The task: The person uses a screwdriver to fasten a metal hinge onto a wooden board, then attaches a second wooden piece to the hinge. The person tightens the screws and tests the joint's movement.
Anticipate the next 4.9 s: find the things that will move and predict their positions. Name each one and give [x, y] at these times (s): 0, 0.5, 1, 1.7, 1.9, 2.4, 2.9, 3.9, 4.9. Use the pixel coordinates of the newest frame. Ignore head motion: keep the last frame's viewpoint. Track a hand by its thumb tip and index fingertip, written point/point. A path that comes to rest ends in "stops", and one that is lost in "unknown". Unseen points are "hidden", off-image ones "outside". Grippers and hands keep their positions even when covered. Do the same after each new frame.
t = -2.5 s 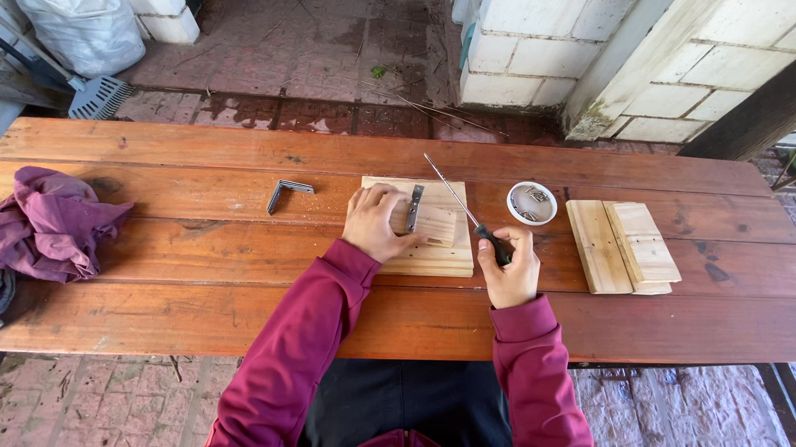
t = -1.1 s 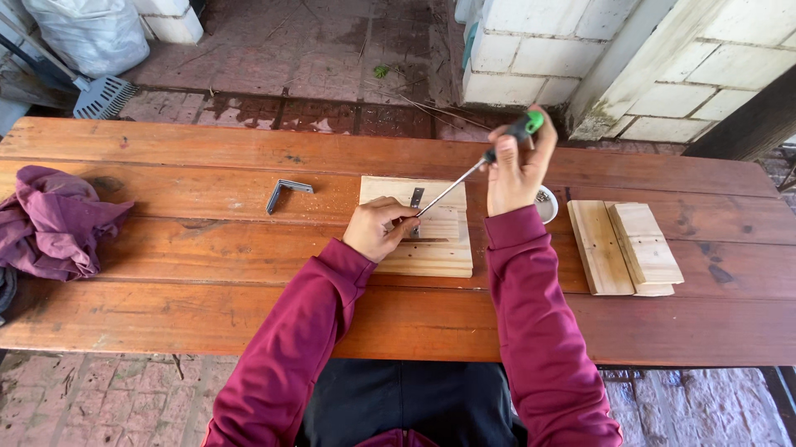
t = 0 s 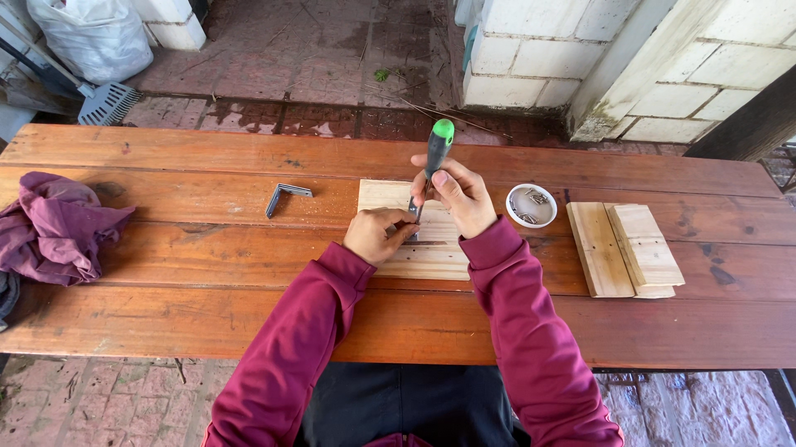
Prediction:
screwdriver with green and black handle: [430, 171] [426, 171] [423, 177] [410, 193] [413, 180] [410, 190] [411, 188] [412, 182] [437, 181]
right hand: [438, 171]/[415, 158] [418, 181]/[420, 168] [408, 186]/[427, 176] [355, 148]/[394, 172] [378, 108]/[376, 118] [379, 125]/[391, 161] [392, 107]/[379, 148] [405, 121]/[408, 128] [454, 108]/[445, 142]

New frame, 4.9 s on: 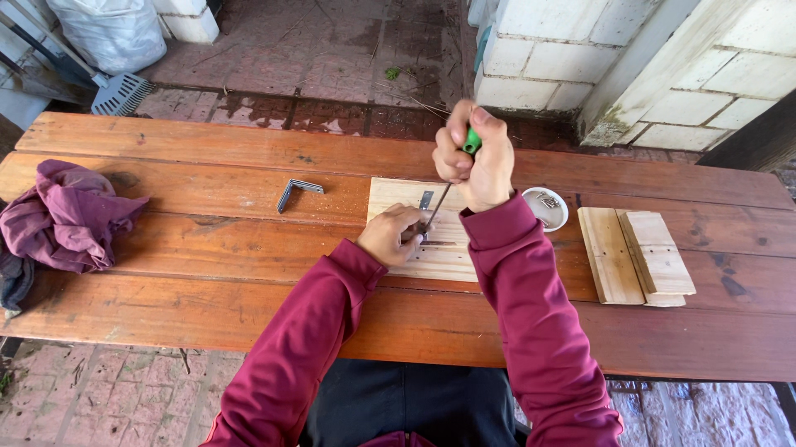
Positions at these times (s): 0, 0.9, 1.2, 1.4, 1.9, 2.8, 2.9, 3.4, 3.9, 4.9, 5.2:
screwdriver with green and black handle: [451, 181] [448, 186] [459, 188] [455, 188] [454, 195] [470, 197] [471, 197] [478, 204] [453, 173] [442, 180] [471, 189]
right hand: [473, 108]/[461, 143] [484, 116]/[452, 150] [498, 113]/[477, 128] [479, 120]/[452, 140] [470, 135]/[444, 159] [511, 139]/[488, 169] [513, 142]/[490, 173] [528, 156]/[502, 188] [483, 104]/[457, 127] [428, 152]/[429, 136] [491, 183]/[475, 129]

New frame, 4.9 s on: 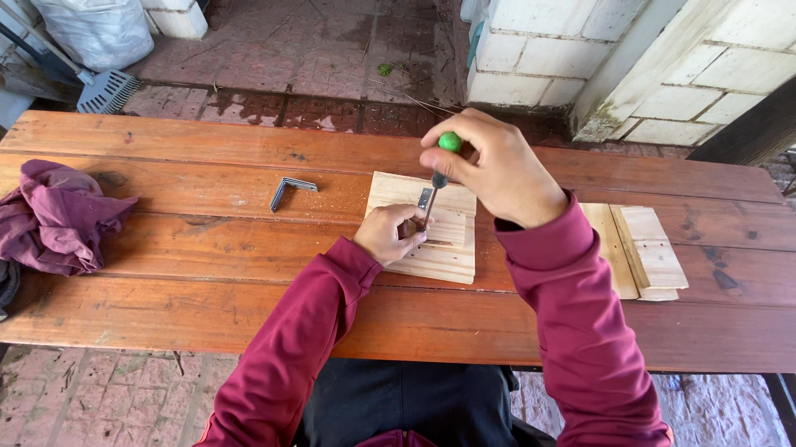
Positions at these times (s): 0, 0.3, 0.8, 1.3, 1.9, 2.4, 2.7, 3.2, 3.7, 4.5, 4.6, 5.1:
screwdriver with green and black handle: [439, 181] [468, 190] [512, 235] [502, 232] stops
right hand: [424, 152]/[424, 135] [487, 182]/[470, 128] [509, 252]/[533, 260] [459, 235]/[470, 231] [421, 233]/[422, 232] [538, 199]/[538, 192] [542, 209]/[539, 202] [536, 215]/[534, 212] [526, 217]/[525, 214] [535, 197]/[528, 188] [493, 208]/[488, 201] [428, 229]/[434, 215]

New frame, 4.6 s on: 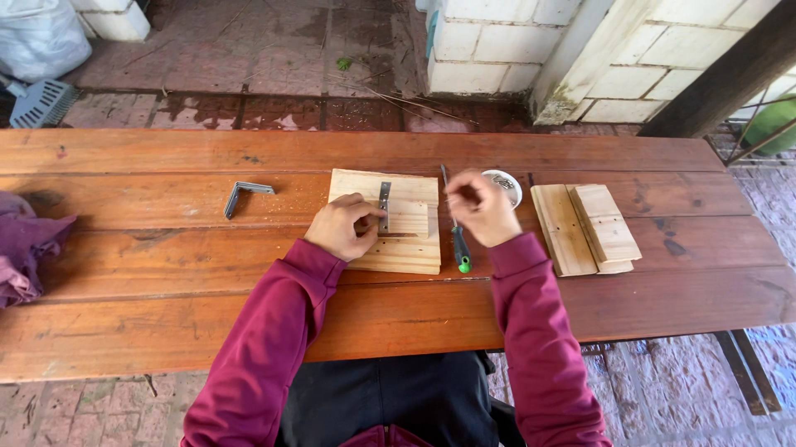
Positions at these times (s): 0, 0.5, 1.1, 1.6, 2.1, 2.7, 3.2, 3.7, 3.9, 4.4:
right hand: [452, 196]/[446, 189] [390, 222]/[394, 208] [386, 223]/[380, 218] [388, 221]/[382, 217] [382, 220]/[384, 218] [389, 225]/[384, 221] [388, 224]/[383, 221] [386, 226]/[382, 222] stops

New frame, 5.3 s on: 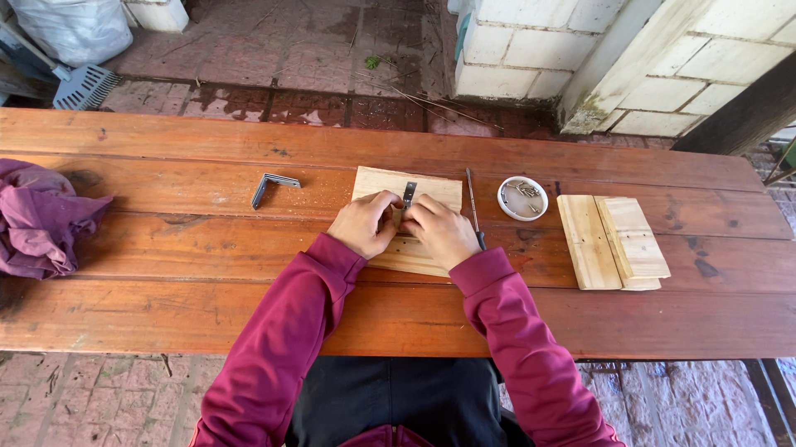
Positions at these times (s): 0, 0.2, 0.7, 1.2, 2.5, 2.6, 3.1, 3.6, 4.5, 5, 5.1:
screwdriver with green and black handle: [476, 226] [476, 226] [475, 232] [480, 189] [397, 171] [402, 169] [399, 167] [385, 169] [392, 184] [396, 193] [399, 156]
left hand: [394, 223]/[401, 206] [395, 227]/[401, 208] [408, 228]/[407, 223] [399, 234]/[405, 220] [408, 215]/[410, 214] [406, 216]/[408, 217] [407, 218]/[413, 212] [405, 216]/[410, 214] [399, 216]/[402, 218] [402, 214]/[406, 212] [408, 214]/[412, 212]
right hand: [403, 226]/[409, 220] [403, 225]/[412, 219] [474, 258]/[490, 243] [531, 171]/[558, 138] [421, 130]/[405, 111] [418, 121]/[411, 110] [371, 94]/[432, 123] [353, 138]/[396, 130] [374, 80]/[369, 137] [416, 75]/[400, 116] [408, 77]/[399, 114]

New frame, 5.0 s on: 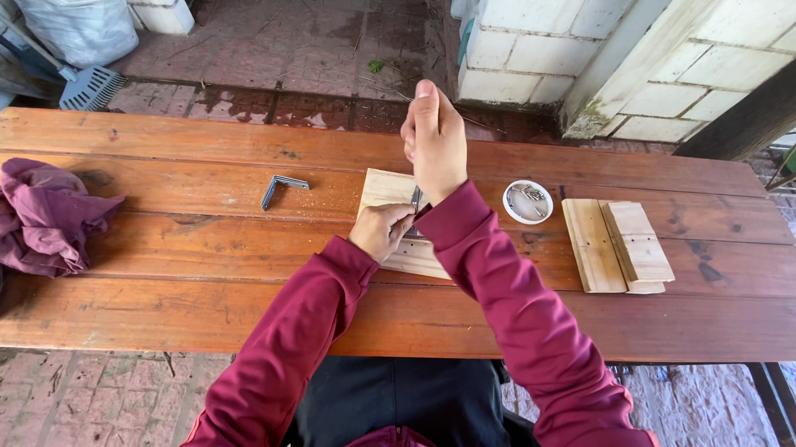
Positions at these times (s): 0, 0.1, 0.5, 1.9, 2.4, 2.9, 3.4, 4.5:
screwdriver with green and black handle: [417, 196] [420, 161] [420, 177] [426, 172] [430, 184] [466, 180] [477, 226] [487, 248]
left hand: [412, 217]/[417, 215] [419, 217]/[422, 215] [416, 219]/[418, 215] [418, 219]/[419, 213] [417, 217]/[422, 212] [420, 219]/[427, 213] [402, 201]/[407, 192] [418, 235]/[416, 207]
right hand: [433, 81]/[416, 121] [426, 83]/[416, 119] [429, 94]/[410, 130] [419, 111]/[401, 124] [451, 105]/[431, 116] [485, 137]/[488, 143] [492, 227]/[505, 219] [493, 261]/[495, 246]

